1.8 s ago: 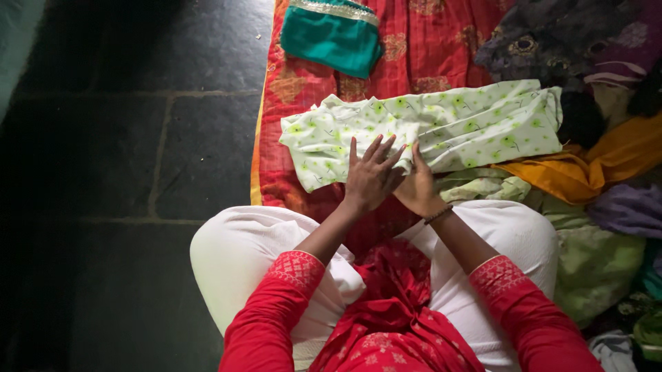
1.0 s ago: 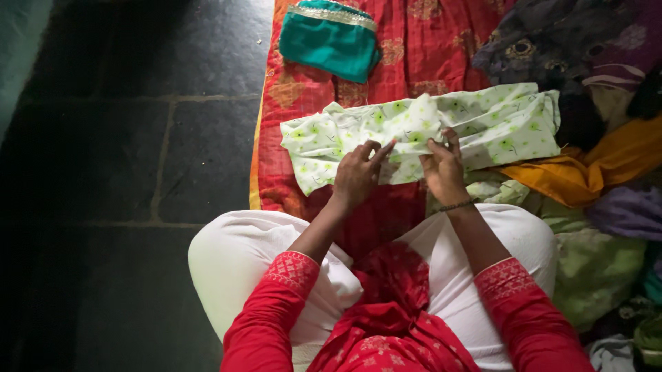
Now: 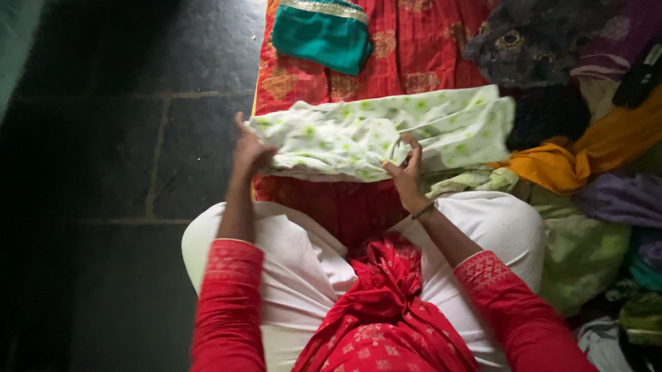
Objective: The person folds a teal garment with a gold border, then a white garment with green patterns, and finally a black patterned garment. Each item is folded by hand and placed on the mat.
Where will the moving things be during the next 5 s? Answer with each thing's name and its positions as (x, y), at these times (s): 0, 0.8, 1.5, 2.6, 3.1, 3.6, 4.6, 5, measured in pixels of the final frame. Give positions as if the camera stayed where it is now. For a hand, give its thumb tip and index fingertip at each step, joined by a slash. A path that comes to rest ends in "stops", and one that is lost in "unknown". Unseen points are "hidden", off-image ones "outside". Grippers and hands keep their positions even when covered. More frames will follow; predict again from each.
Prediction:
white garment with green flower print: (381, 134) (368, 144) (389, 127) (376, 132) stops
left hand: (279, 151)/(241, 117) (331, 132)/(316, 104) (439, 109)/(450, 72) (337, 162)/(329, 145) (338, 175)/(323, 151) (340, 180)/(326, 148) (347, 184)/(353, 151) (359, 163)/(351, 145)
right hand: (385, 165)/(405, 138) (374, 178)/(388, 142) (463, 169)/(506, 156) (408, 165)/(396, 144) (409, 172)/(409, 138) (436, 152)/(432, 132) (383, 170)/(393, 137) (388, 161)/(391, 139)

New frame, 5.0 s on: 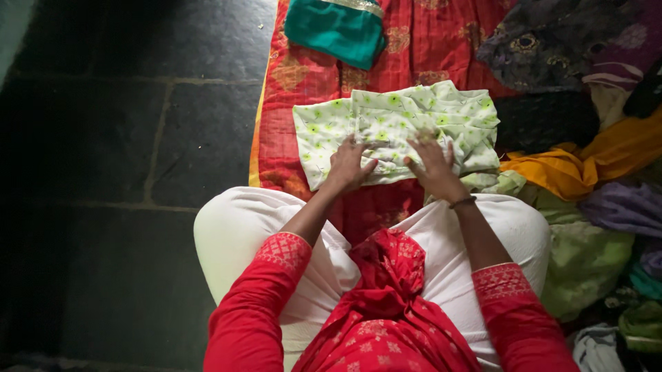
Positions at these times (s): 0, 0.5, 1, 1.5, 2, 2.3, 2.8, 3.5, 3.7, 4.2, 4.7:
white garment with green flower print: (395, 134) (394, 139) (393, 138) (394, 139) (398, 139) (397, 137) (393, 136) (382, 135) (388, 138) (392, 139) (406, 151)
left hand: (376, 164)/(368, 145) (377, 158)/(366, 147) (378, 172)/(364, 142) (379, 187)/(371, 156) (351, 183)/(336, 149) (346, 176)/(328, 148) (349, 153)/(334, 142) (355, 165)/(339, 153) (357, 175)/(342, 161) (352, 175)/(339, 159) (353, 145)/(348, 140)
right hand: (407, 163)/(410, 141) (393, 174)/(390, 156) (403, 155)/(405, 137) (441, 143)/(455, 134) (419, 170)/(408, 176) (444, 153)/(438, 153) (457, 139)/(472, 135) (406, 150)/(446, 121) (449, 134)/(460, 124) (452, 138)/(459, 142) (467, 142)/(470, 136)

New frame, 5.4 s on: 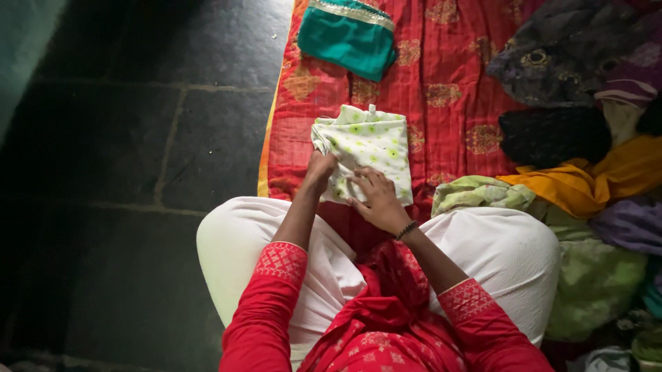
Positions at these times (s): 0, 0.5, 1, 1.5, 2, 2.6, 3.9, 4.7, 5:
white garment with green flower print: (363, 155) (365, 147) (366, 154) (363, 155) (364, 156) (368, 153) (382, 172) stops
left hand: (336, 155)/(335, 153) (362, 181)/(356, 144) (371, 208)/(367, 168) (362, 203)/(363, 169) (370, 207)/(368, 165) (374, 155)/(358, 147) (381, 192)/(373, 167) (391, 233)/(383, 192) (392, 230)/(383, 190)
right hand: (350, 201)/(349, 177) (380, 171)/(376, 155) (366, 153)/(376, 125) (367, 154)/(378, 128) (385, 195)/(395, 170) (398, 178)/(397, 173) (385, 191)/(380, 178) (375, 157)/(389, 130) (378, 154)/(391, 130)

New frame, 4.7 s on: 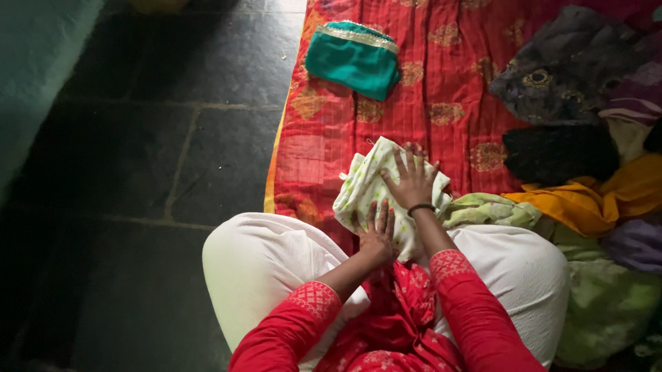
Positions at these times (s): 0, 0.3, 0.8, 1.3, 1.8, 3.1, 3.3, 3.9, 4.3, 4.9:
white garment with green flower print: (392, 194) (390, 194) (391, 192) (397, 183) (398, 186) (392, 190) (391, 189) (446, 207) (451, 207) (484, 42)
left hand: (399, 250)/(391, 209) (400, 248)/(390, 207) (400, 248)/(391, 208) (396, 237)/(395, 207) (390, 241)/(394, 209) (401, 249)/(391, 207) (399, 249)/(390, 206) (407, 195)/(426, 199) (422, 203)/(436, 204) (431, 37)/(431, 49)
right hand: (383, 174)/(397, 147) (386, 171)/(399, 147) (398, 191)/(413, 169) (396, 229)/(406, 203) (394, 243)/(400, 211) (412, 212)/(407, 210) (410, 206)/(408, 205) (492, 199)/(472, 191) (508, 183)/(485, 179) (577, 180)/(552, 158)

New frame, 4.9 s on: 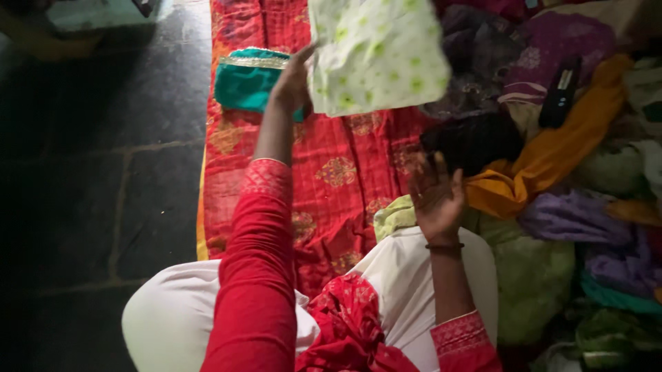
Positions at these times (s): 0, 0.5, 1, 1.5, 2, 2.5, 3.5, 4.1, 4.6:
white garment with green flower print: (376, 52) (352, 81) stops
black patterned garment: (473, 142) (473, 142) (473, 142) (473, 142) (466, 145) (444, 151) (329, 203) (333, 203) (302, 211)
left hand: (314, 55)/(322, 65) (277, 180)/(287, 178) (250, 183)/(264, 173) (255, 202)/(270, 193) (267, 197)/(279, 192) (279, 192)/(289, 186) (230, 188)/(223, 166) (294, 240)/(299, 225) (197, 187)/(200, 177)
right hand: (461, 171)/(439, 154) (428, 170)/(416, 167) (425, 172)/(418, 166) (444, 163)/(454, 160) (446, 152)/(447, 152) (408, 173)/(402, 169) (371, 202)/(376, 198) (313, 234)/(307, 222) (363, 203)/(359, 184)

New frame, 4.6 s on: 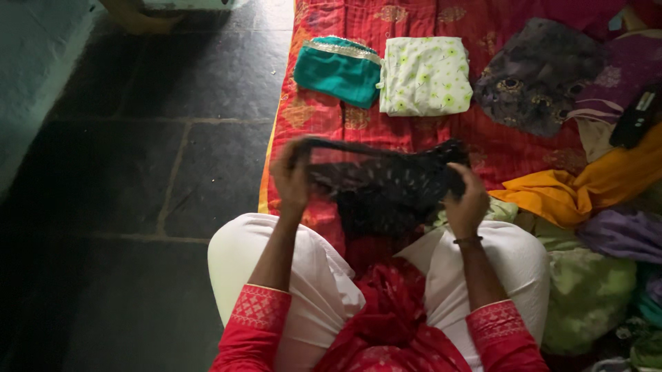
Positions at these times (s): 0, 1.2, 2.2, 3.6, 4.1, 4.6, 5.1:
black patterned garment: (388, 186) (397, 191) (390, 188) (397, 183) (402, 198) (393, 210) (383, 193)
left hand: (305, 149)/(309, 140) (361, 181)/(365, 168) (253, 144)/(252, 129) (392, 206)/(392, 207) (333, 174)/(328, 178) (324, 191)/(329, 183) (384, 211)/(389, 204)
right hand: (451, 184)/(452, 165) (448, 187)/(462, 156) (457, 183)/(457, 178) (386, 216)/(385, 213) (527, 172)/(515, 190) (538, 182)/(532, 177) (377, 226)/(376, 203)

